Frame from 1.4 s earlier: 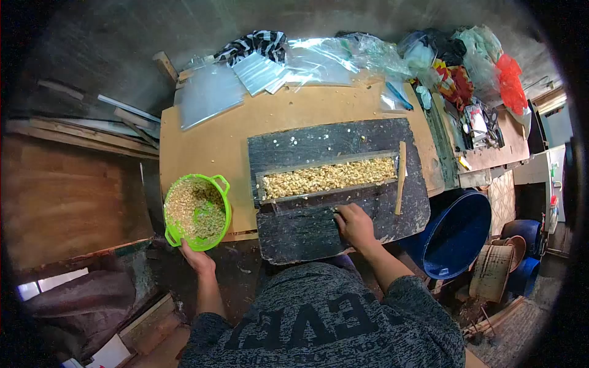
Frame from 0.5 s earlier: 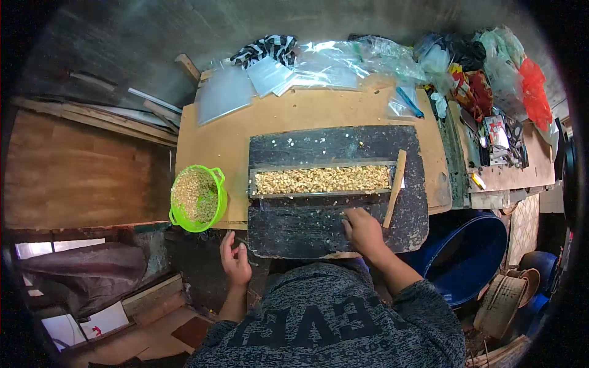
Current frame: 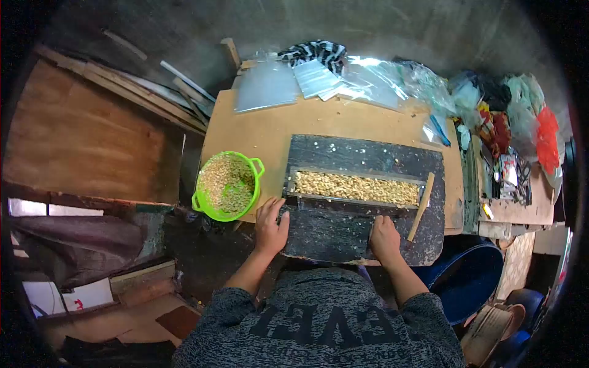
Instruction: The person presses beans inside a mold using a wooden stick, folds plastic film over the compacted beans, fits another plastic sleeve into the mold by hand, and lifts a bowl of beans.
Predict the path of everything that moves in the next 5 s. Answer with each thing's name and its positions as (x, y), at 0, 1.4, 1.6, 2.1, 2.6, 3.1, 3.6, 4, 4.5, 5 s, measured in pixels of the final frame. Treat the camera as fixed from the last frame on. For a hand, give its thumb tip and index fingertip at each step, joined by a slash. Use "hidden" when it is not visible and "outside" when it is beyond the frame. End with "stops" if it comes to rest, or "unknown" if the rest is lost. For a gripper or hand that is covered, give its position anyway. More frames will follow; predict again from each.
flat wooden stick: (421, 207) (421, 207) (421, 207) (421, 207) (421, 207) (421, 207) (421, 207) (423, 207) (426, 211) (387, 205)
left hand: (287, 213)/(283, 200) (291, 190)/(287, 188) (294, 188)/(290, 186) (296, 192)/(293, 174) (296, 191)/(293, 171) (291, 190)/(289, 178) (292, 185)/(291, 180) (294, 190)/(294, 181) (294, 201)/(294, 185) (297, 208)/(293, 185)
right hand: (376, 226)/(378, 224) (370, 222)/(376, 220) (370, 219)/(376, 218) (372, 224)/(378, 223) (373, 224)/(378, 222) (372, 225)/(378, 226) (377, 200)/(380, 195) (422, 215)/(436, 212) (426, 213)/(424, 213) (386, 213)/(384, 209)

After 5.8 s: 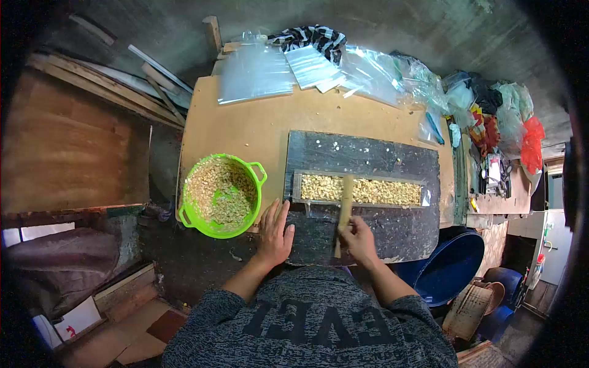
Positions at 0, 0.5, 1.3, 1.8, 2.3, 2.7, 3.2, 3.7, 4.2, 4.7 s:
flat wooden stick: (344, 215) (342, 214) (379, 216) (385, 218) (404, 219) (415, 220) (431, 224) (425, 230) (427, 236) (436, 235)
left hand: (291, 225)/(285, 201) (293, 225)/(286, 200) (295, 236)/(284, 213) (312, 242)/(298, 221) (329, 241)/(317, 220) (333, 242)/(321, 221) (345, 241)/(334, 221) (380, 242)/(382, 220) (395, 238)/(400, 219) (393, 239)/(397, 218)
right hand: (337, 229)/(341, 222) (335, 228)/(337, 223) (367, 224)/(368, 221) (374, 229)/(375, 222) (394, 229)/(393, 222) (402, 229)/(401, 224) (417, 229)/(415, 227) (410, 238)/(409, 235) (412, 244)/(412, 239) (419, 243)/(419, 238)

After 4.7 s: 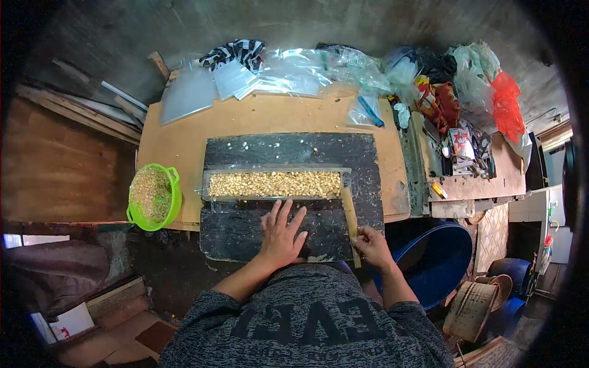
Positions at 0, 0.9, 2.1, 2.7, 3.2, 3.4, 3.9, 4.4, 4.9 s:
flat wooden stick: (352, 226) (358, 221) (316, 222) stops
left hand: (305, 234)/(304, 209) (278, 244)/(271, 220) (214, 209)/(203, 190) (231, 213)/(220, 189) (236, 222)/(230, 196) (236, 237)/(234, 217) (217, 204)/(210, 182) (224, 208)/(218, 185) (224, 208)/(217, 185)
right hand: (352, 240)/(354, 234) (352, 237)/(353, 233) (314, 289)/(312, 283) (323, 298)/(321, 292) (201, 209)/(197, 186) (209, 211)/(209, 187) (228, 210)/(228, 188) (339, 199)/(359, 186) (312, 208)/(328, 185)

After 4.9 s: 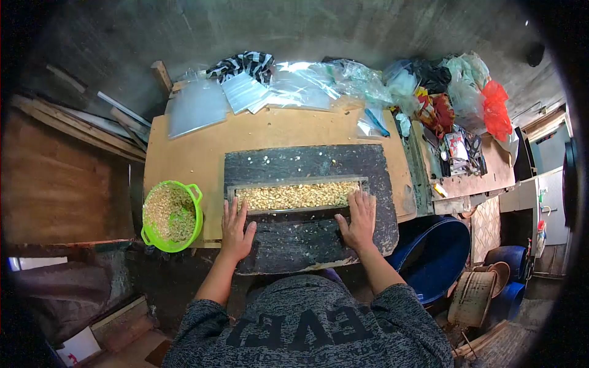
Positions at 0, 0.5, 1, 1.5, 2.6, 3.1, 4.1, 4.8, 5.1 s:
right hand: (338, 216)/(352, 194) (341, 206)/(355, 185) (340, 203)/(344, 185) (336, 160)/(340, 157) (341, 155)/(343, 154) (337, 156)/(341, 145) (340, 148)/(339, 143) (336, 185)/(332, 178) (374, 194)/(375, 181)

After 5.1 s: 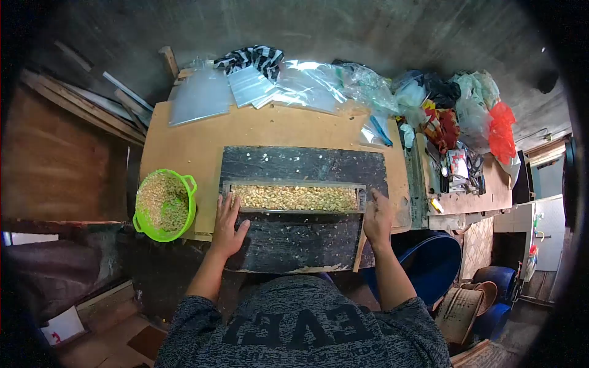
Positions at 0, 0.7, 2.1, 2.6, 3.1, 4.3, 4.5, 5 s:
clear plastic film lining: (294, 211) (294, 211) (289, 206) (289, 207) (290, 207) (293, 200) stops
left hand: (247, 222)/(237, 196) (244, 223)/(237, 196) (234, 207)/(234, 202) (231, 208)/(232, 203) (233, 206)/(232, 203) (232, 198)/(227, 198) stops
right hand: (370, 203)/(373, 190) (335, 230)/(350, 201) (354, 212)/(351, 204) (353, 213)/(350, 205) (354, 213)/(350, 205) (354, 198)/(355, 193) (354, 197)/(355, 190) (304, 224)/(303, 206)

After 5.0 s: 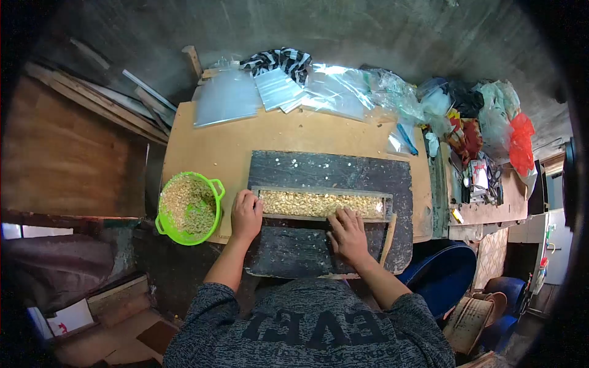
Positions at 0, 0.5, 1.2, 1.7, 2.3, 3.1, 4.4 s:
clear plastic film lining: (321, 206) (317, 205) (323, 207) (321, 206) (326, 205) (336, 206) (321, 207)
left hand: (260, 201)/(255, 201) (278, 234)/(270, 210) (279, 227)/(266, 200) (274, 216)/(264, 188) (310, 211)/(307, 187) (323, 214)/(333, 201) (281, 212)/(283, 205)
right hand: (331, 231)/(332, 214) (324, 227)/(325, 207) (281, 205)/(274, 193) (284, 215)/(277, 204) (369, 221)/(370, 208) (359, 211)/(362, 193) (365, 221)/(356, 209)

